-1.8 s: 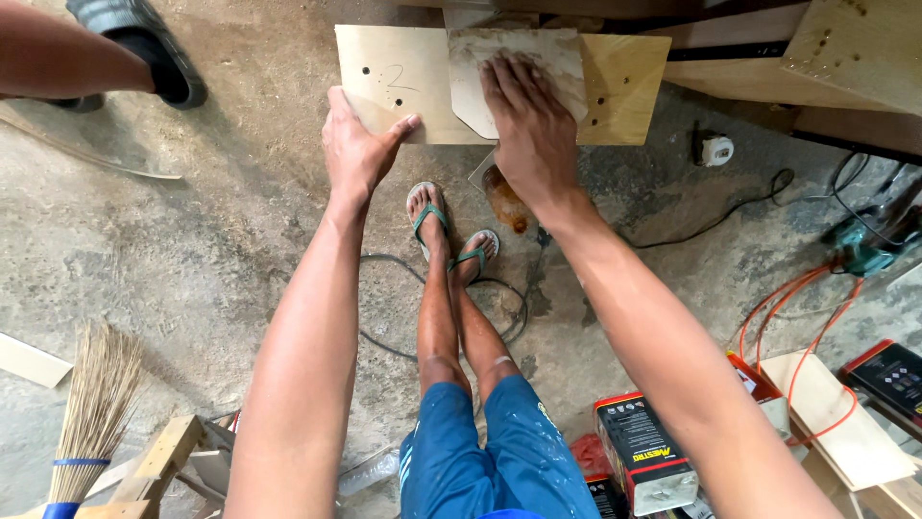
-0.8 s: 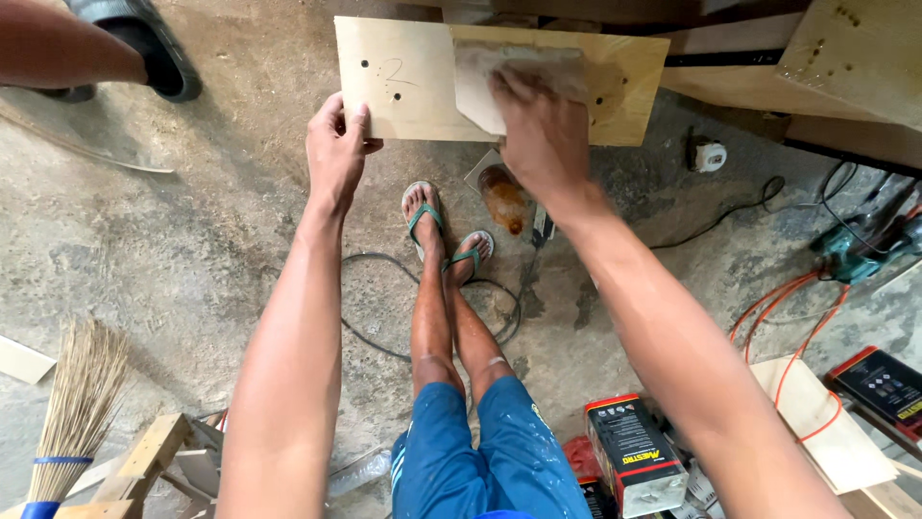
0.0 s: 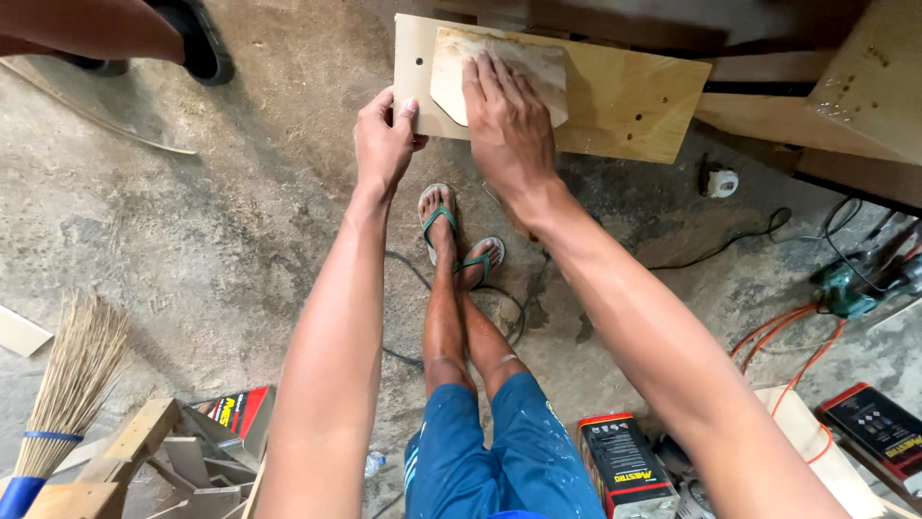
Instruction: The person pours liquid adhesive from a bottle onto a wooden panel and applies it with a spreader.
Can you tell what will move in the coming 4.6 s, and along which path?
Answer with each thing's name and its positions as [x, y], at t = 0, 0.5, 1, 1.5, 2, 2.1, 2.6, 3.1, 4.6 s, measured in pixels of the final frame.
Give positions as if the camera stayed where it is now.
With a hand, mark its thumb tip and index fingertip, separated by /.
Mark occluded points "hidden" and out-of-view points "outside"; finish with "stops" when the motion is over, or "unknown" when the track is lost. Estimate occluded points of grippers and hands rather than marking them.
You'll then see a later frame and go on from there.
flat pale glue spreader: [498, 81] [507, 82] [499, 198] [469, 81] [499, 60] [514, 49] [326, 5] [476, 92] [455, 88]
left hand: [412, 101]/[420, 96] [412, 97]/[419, 92] [408, 102]/[411, 89] [408, 110]/[412, 88] [405, 118]/[409, 94] [404, 114]/[409, 90] [352, 112]/[379, 104] [361, 112]/[403, 94] [354, 120]/[404, 97]
right hand: [489, 95]/[470, 62] [502, 103]/[479, 67] [502, 208]/[474, 180] [463, 101]/[438, 67] [513, 104]/[489, 91] [514, 74]/[510, 95] [383, 56]/[359, 39] [484, 141]/[459, 93] [445, 110]/[423, 77]

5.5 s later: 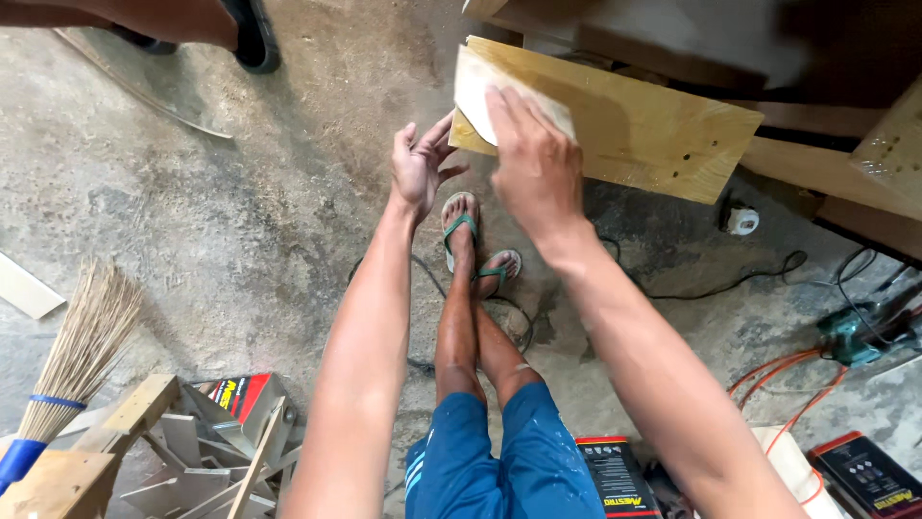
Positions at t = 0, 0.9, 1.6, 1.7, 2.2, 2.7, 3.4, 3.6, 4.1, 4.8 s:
flat pale glue spreader: [507, 101] [514, 198] [541, 123] [539, 166] [651, 122] [632, 154] [744, 148] [748, 140] [739, 141] [738, 159]
wooden drawer with panel marked 2: [602, 124] [601, 118] [603, 117] [603, 117] [604, 106] [601, 106] [600, 109] [603, 108] [596, 103] [597, 120]
left hand: [411, 125]/[459, 111] [411, 117]/[459, 103] [411, 116]/[458, 101] [412, 114]/[459, 101] [424, 98]/[471, 91] [425, 98]/[471, 94] [430, 106]/[456, 111] [433, 107]/[458, 122] [444, 110]/[448, 123] [445, 112]/[461, 107]
right hand: [505, 144]/[477, 105] [519, 213]/[493, 196] [536, 149]/[511, 111] [533, 180]/[510, 147] [634, 149]/[618, 111] [621, 184]/[605, 142] [725, 171]/[718, 133] [724, 163]/[720, 129] [710, 164]/[716, 132] [719, 182]/[714, 144]

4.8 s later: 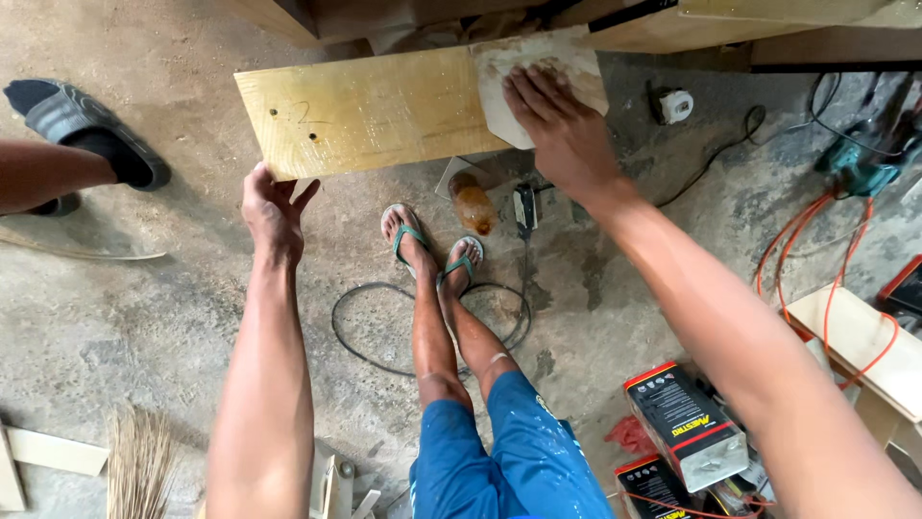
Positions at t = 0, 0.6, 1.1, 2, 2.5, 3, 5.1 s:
flat pale glue spreader: [539, 87] [545, 105] [545, 100] [607, 359] [602, 349] [603, 346] hidden
wooden drawer with panel marked 2: [413, 107] [411, 105] [406, 93] [413, 50] [417, 80] [410, 51] [417, 42]
plastic bottle of amber adhesive: [471, 203] [471, 203] [471, 203] [471, 203] [471, 203] [471, 203] [496, 238]
left hand: [259, 172]/[279, 158] [262, 160]/[283, 157] [259, 154]/[282, 148] [248, 117]/[267, 105] [268, 142]/[275, 138] [263, 130]/[272, 133] [498, 251]/[510, 220]
right hand: [538, 115]/[506, 84] [535, 129]/[515, 102] [539, 127]/[514, 100] [617, 365]/[610, 359] [611, 358]/[604, 351] [616, 356]/[609, 350] unknown

